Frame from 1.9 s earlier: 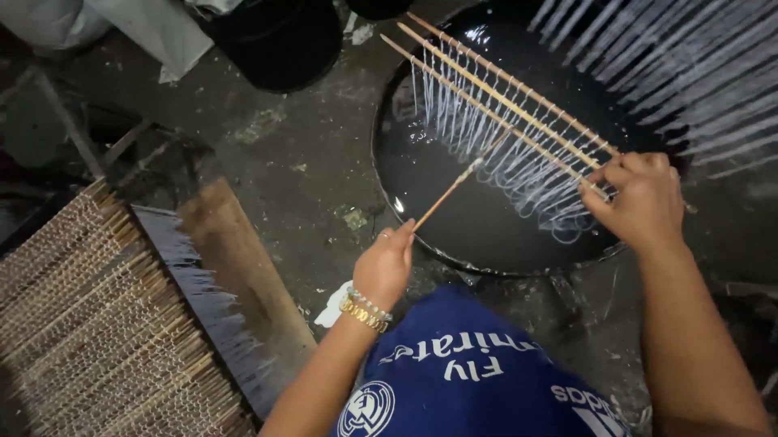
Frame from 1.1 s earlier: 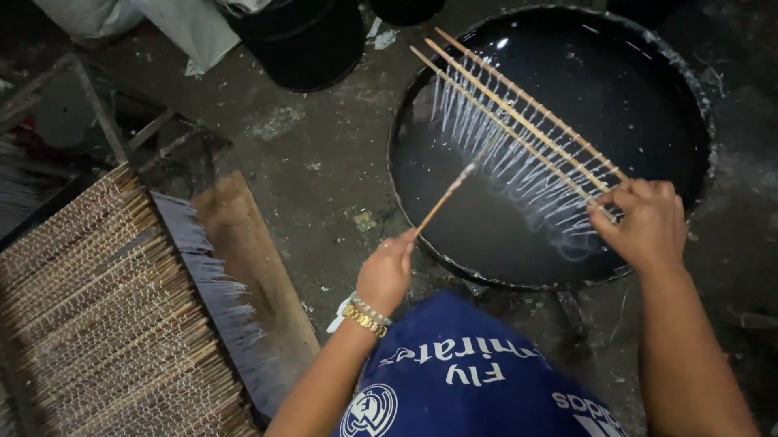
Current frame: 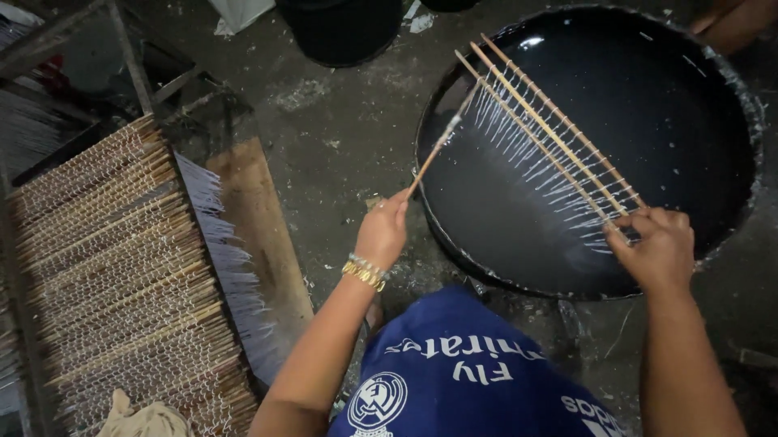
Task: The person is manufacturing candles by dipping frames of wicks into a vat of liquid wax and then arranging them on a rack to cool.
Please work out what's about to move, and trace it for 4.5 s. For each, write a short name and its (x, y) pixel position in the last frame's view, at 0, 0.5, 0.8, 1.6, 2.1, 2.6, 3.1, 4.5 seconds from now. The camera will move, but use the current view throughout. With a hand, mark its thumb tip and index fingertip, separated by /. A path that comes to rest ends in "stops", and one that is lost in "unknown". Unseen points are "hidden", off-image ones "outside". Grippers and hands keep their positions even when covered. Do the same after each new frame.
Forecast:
bunch of wooden rods with hanging wicks: (550, 136) (549, 140) (546, 142) (543, 148) (548, 141) (545, 142) (639, 70) outside
thin wax-coated wooden stick: (444, 137) (380, 173) (377, 176) (378, 183) (376, 180) (393, 184) (521, 199) (580, 163)
left hand: (401, 206)/(408, 191) (357, 242)/(359, 231) (356, 248)/(358, 237) (356, 252)/(360, 242) (356, 255)/(363, 243) (361, 258)/(371, 246) (433, 239)/(453, 227) (461, 208)/(483, 186)
right hand: (608, 233)/(619, 222) (602, 231)/(609, 222) (596, 231)/(605, 223) (590, 233)/(598, 227) (593, 228)/(602, 222) (589, 225)/(595, 220) (732, 199)/(752, 193) outside

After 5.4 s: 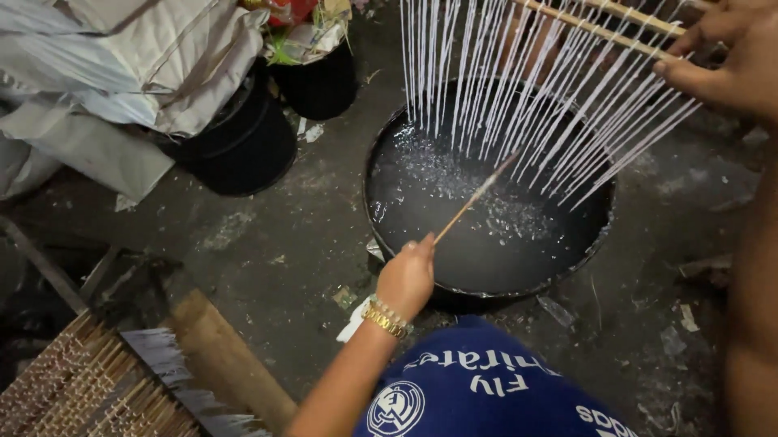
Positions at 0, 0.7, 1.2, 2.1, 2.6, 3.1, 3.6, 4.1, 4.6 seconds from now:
bunch of wooden rods with hanging wicks: (571, 24) (574, 27) (575, 21) (590, 27) (577, 30) (581, 35) (593, 33) (597, 36) (599, 42)
thin wax-coated wooden stick: (477, 197) (494, 194) (488, 149) (461, 239) (496, 140) (479, 195) (464, 230) (521, 165) (522, 181)
left hand: (425, 259)/(433, 234) (447, 243)/(455, 228) (424, 227)/(429, 201) (415, 272)/(425, 265) (437, 220)/(441, 194) (441, 239)/(445, 232) (409, 284)/(419, 279) (443, 250)/(449, 223) (460, 247)/(465, 232)
right hand: (657, 63)/(678, 51) (664, 67)/(687, 55) (677, 76)/(698, 61) (690, 76)/(710, 60) (690, 104)/(702, 86) (689, 103)/(705, 83) (700, 90)/(719, 76) (700, 99)/(723, 83) (700, 95)/(717, 84)

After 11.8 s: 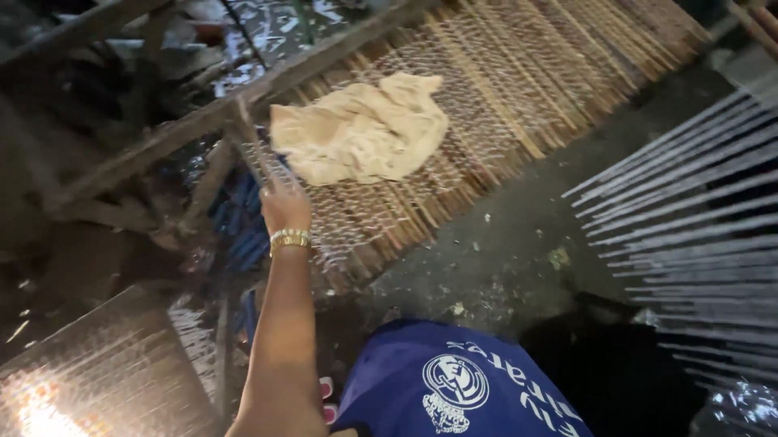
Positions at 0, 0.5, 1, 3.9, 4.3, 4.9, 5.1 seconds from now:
thin wax-coated wooden stick: (255, 143) (259, 180) (235, 190) hidden hidden (191, 238) (234, 174)
left hand: (296, 183)/(278, 175) (292, 205)/(274, 211) (279, 228)/(264, 226) unknown

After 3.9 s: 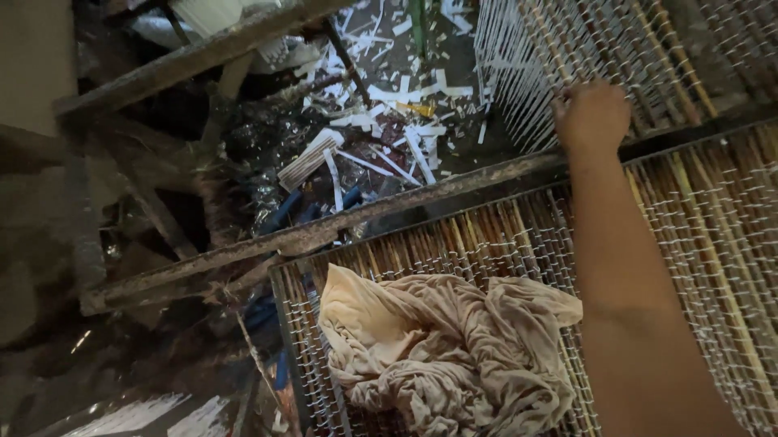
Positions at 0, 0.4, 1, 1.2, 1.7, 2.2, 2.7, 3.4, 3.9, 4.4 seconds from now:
bunch of wooden rods with hanging wicks: (571, 49) (602, 33) (602, 33) (602, 33) (602, 33) (602, 33) hidden hidden hidden hidden
right hand: (554, 104)/(574, 100) (558, 341)/(560, 334) outside outside outside outside outside outside outside outside

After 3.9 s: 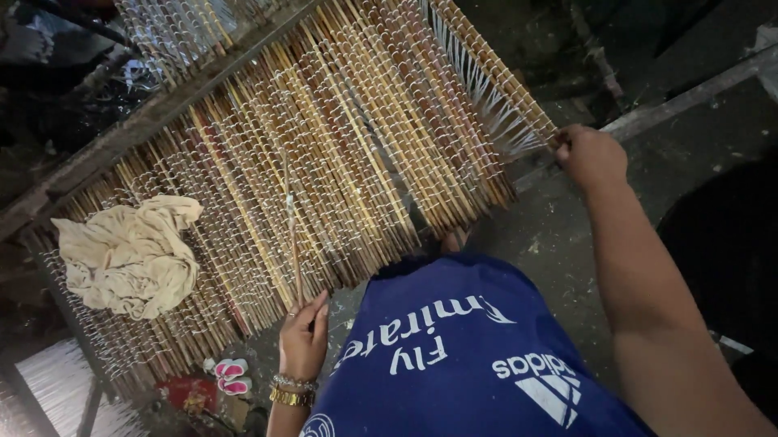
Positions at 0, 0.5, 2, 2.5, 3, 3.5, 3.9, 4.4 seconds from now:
thin wax-coated wooden stick: (292, 227) (289, 230) (295, 234) (297, 232) (297, 233) (298, 238) stops
right hand: (564, 148)/(561, 141) (566, 147)/(565, 137) (534, 156)/(531, 135) (546, 149)/(551, 140) (536, 152)/(538, 143) (552, 145)/(554, 137) stops

